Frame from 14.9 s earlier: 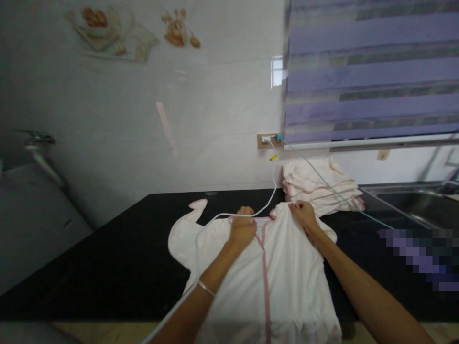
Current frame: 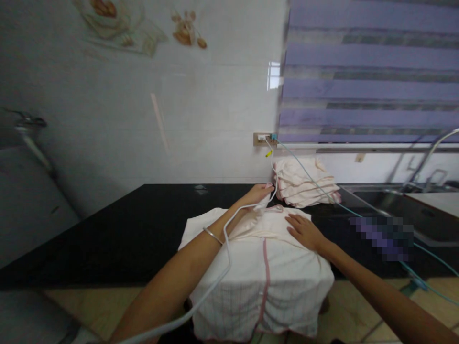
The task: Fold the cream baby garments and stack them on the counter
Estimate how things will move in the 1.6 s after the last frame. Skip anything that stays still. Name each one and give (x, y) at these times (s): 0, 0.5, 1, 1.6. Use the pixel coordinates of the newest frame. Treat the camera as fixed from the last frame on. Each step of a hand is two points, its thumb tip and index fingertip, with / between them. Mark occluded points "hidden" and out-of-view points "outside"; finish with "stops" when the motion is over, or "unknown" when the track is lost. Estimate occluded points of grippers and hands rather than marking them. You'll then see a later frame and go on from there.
right hand: (289, 230)/(286, 219) (289, 229)/(286, 221) (305, 215)/(304, 213) (301, 238)/(295, 225)

